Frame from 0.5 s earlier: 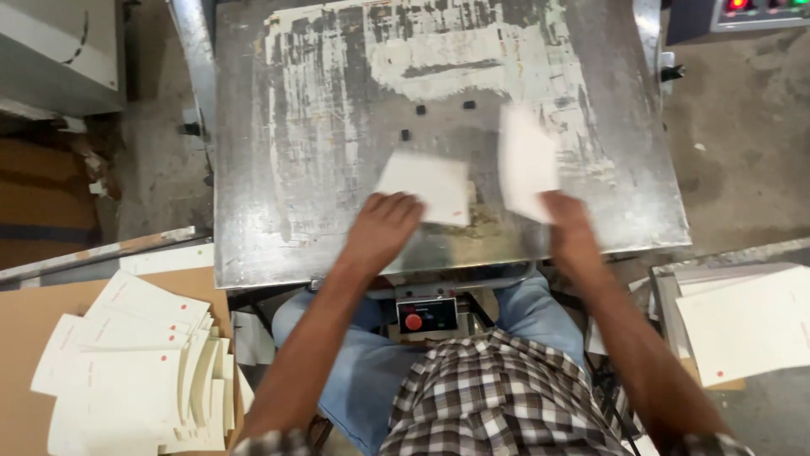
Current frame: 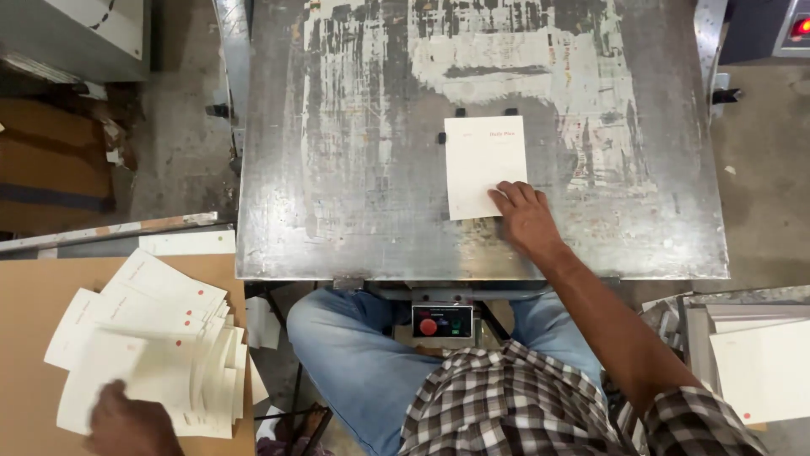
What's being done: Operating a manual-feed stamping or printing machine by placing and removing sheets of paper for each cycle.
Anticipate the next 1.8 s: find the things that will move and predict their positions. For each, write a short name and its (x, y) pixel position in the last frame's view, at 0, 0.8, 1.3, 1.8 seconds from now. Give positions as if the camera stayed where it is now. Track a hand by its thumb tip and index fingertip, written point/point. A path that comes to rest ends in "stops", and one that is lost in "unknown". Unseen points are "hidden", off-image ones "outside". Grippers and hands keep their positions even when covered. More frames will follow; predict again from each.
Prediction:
white printed paper sheet: (124, 380) (116, 413) hidden hidden
white printed paper sheet: (486, 166) (478, 170) (504, 92) hidden
left hand: (124, 408)/(131, 397) (259, 387)/(241, 366) (288, 338)/(275, 322) (340, 323)/(342, 304)
right hand: (509, 219)/(494, 191) (471, 215)/(487, 170) (508, 147)/(533, 109) (678, 375)/(740, 362)

